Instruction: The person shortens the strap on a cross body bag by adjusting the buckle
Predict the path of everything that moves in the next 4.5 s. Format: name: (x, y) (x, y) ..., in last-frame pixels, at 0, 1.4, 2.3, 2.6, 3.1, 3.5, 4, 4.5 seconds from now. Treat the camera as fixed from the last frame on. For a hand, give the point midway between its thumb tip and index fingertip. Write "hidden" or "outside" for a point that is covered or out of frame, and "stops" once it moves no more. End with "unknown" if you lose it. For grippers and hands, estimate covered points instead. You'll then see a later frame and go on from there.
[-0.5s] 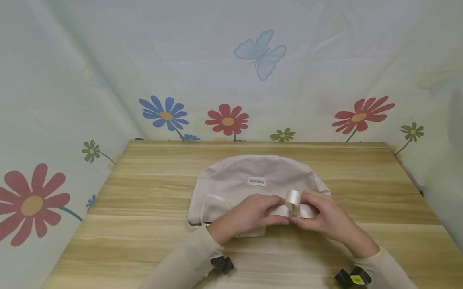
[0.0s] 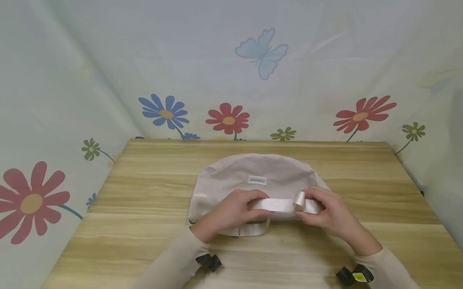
left hand: (265, 207) (285, 212) (244, 211) (231, 215) (207, 217) (193, 215) (178, 213) (172, 213)
right hand: (291, 206) (289, 206) (307, 207) (315, 208) (332, 210) (335, 211) (346, 212) (350, 207)

